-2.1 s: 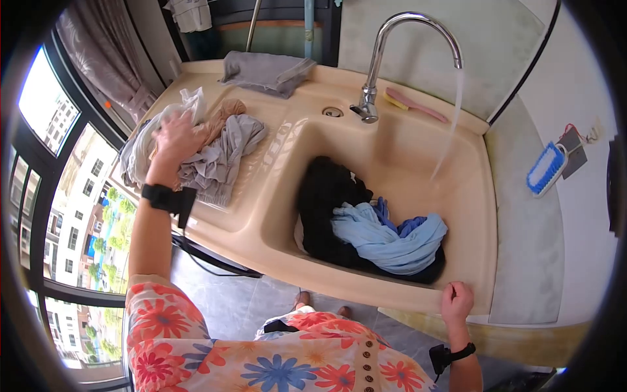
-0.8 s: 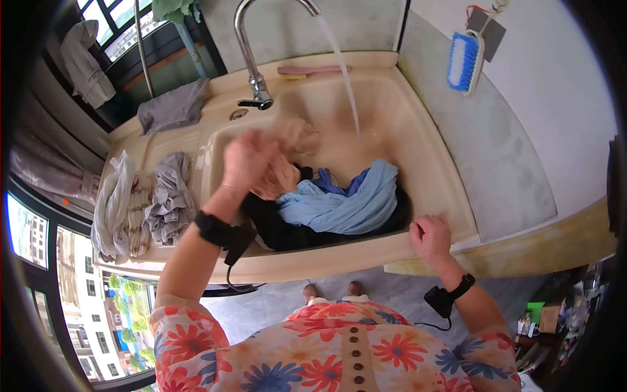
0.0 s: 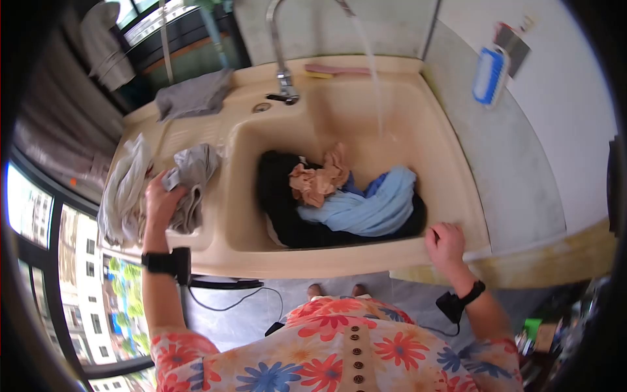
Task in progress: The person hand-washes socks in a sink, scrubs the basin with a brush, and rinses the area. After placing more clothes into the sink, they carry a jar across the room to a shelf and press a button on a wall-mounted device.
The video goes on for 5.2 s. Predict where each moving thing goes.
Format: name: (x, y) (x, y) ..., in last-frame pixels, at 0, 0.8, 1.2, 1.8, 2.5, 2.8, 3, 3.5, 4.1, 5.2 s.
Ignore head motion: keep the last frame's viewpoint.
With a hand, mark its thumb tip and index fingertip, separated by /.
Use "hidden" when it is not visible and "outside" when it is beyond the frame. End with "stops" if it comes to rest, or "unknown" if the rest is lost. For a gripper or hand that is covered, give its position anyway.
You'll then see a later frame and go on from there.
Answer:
light grey garment: (191, 179) (396, 204) stops
white garment: (124, 186) (124, 186) (126, 175) (154, 168) (340, 172) (323, 188) stops
cream striped clothes bunch: (140, 218) (140, 218) (140, 218) (140, 218) (140, 218) (140, 218) (137, 190) (146, 189) (330, 143) (365, 186)
cream and peach clothes bunch: hidden hidden hidden hidden (121, 199) (121, 199) (121, 199) (121, 199) (121, 199) (133, 189)
left hand: (184, 190)/(178, 171) (351, 198)/(356, 152) (134, 191)/(112, 171) (137, 181)/(128, 166) (322, 212)/(328, 186) (241, 180)/(233, 156) (161, 195)/(135, 171) (143, 194)/(131, 181) (293, 135)/(298, 104) (142, 195)/(120, 184)

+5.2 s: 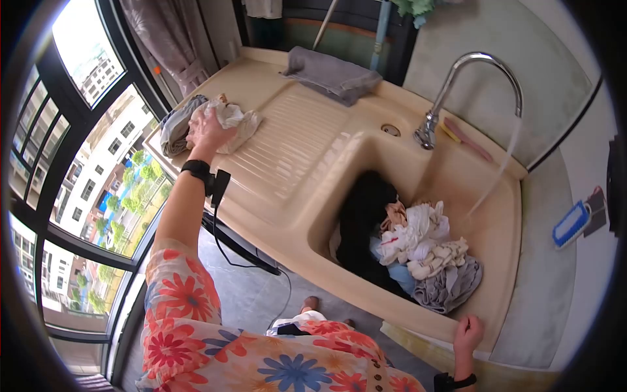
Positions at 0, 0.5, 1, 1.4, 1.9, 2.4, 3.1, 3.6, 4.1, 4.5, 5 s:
cream and peach clothes bunch: (230, 122) (236, 126) (339, 151) (443, 192) (437, 206) stops
grey clothes bunch: (177, 127) (177, 127) (177, 127) (177, 127) (177, 127) (187, 120) (211, 132) (241, 143) (425, 206) (500, 235) (488, 253)
left hand: (238, 135)/(219, 108) (229, 123)/(225, 106) (335, 124)/(343, 116) (464, 179)/(459, 169) (292, 132)/(287, 113) (182, 130)/(160, 113) (216, 144)/(207, 135) (240, 151)/(231, 135) (441, 186)/(442, 183) (522, 220)/(514, 212) (450, 294)/(452, 279)

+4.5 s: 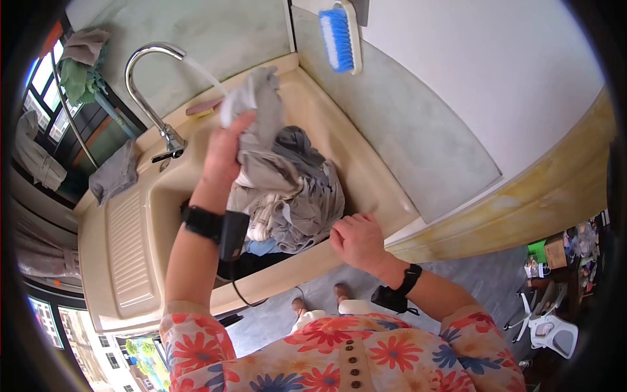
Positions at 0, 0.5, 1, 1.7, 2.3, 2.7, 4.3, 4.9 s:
grey clothes bunch: (269, 142) (295, 158) (295, 158) hidden hidden hidden hidden hidden
left hand: (248, 118)/(252, 116) (267, 239)/(265, 223) (242, 284)/(245, 267) (391, 322)/(397, 312) (497, 292)/(498, 288) (510, 235)/(507, 235) (549, 144)/(548, 145) (533, 134)/(532, 134)
right hand: (336, 232)/(341, 234) (337, 230)/(342, 233) (339, 228)/(343, 232) (449, 339)/(450, 339) (493, 353)/(490, 353) (516, 326)/(513, 328) (565, 219)/(564, 220) (574, 174)/(573, 175)

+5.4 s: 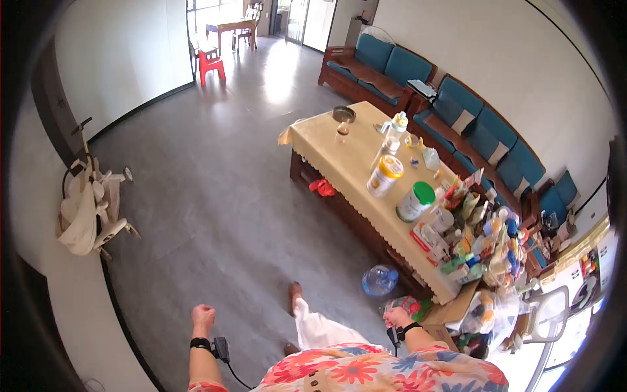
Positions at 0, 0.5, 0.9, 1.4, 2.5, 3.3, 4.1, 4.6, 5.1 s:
left hand: (212, 316)/(214, 315) (210, 278)/(209, 280) (157, 176)/(159, 181) (176, 111)/(178, 115) (208, 55)/(209, 57) (239, 37)/(238, 39) (261, 42)/(260, 44) (265, 40)/(264, 41) (278, 34)/(278, 35)
right hand: (384, 314)/(384, 317) (309, 191)/(310, 195) (268, 150)/(269, 153) (274, 131)/(274, 133) (267, 78)/(266, 80) (278, 49)/(278, 50) (304, 46)/(303, 47) (305, 40)/(304, 40) (312, 41)/(312, 42)

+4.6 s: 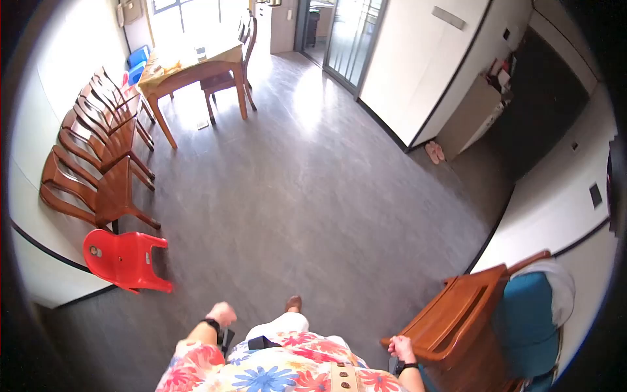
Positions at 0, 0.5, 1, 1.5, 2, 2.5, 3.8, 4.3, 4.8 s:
glass jar with pale blue sleeve: (201, 52) (201, 52) (201, 52) (201, 52) (201, 52) (198, 51) outside outside outside
left hand: (230, 319)/(229, 321) (291, 210)/(290, 213) (259, 199)/(259, 202) (249, 87)/(241, 88) (226, 50)/(212, 53) (205, 47)/(193, 50) outside outside outside
right hand: (394, 337)/(391, 341) (415, 270)/(413, 273) (378, 141)/(378, 144) (371, 127)/(371, 130) (325, 63)/(326, 64) (310, 53)/(311, 55) (274, 27)/(275, 28) (300, 35)/(301, 36) (255, 21)/(255, 22)

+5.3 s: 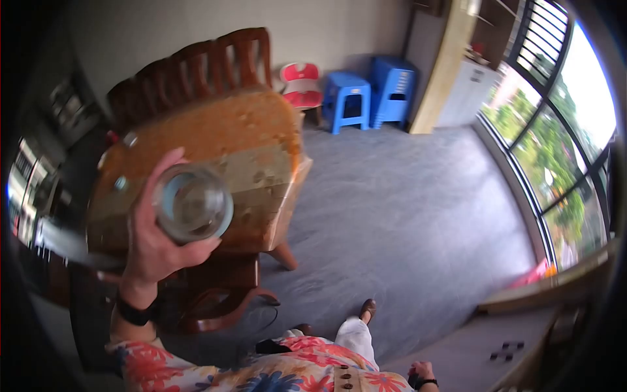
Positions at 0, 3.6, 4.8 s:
glass jar with pale blue sleeve: (193, 204) (414, 56) (403, 13)
left hand: (212, 238)/(182, 156) (430, 71)/(396, 40) (406, 14)/(399, 11)
right hand: (414, 363)/(412, 367) (460, 237)/(460, 239) (457, 121)/(457, 123)

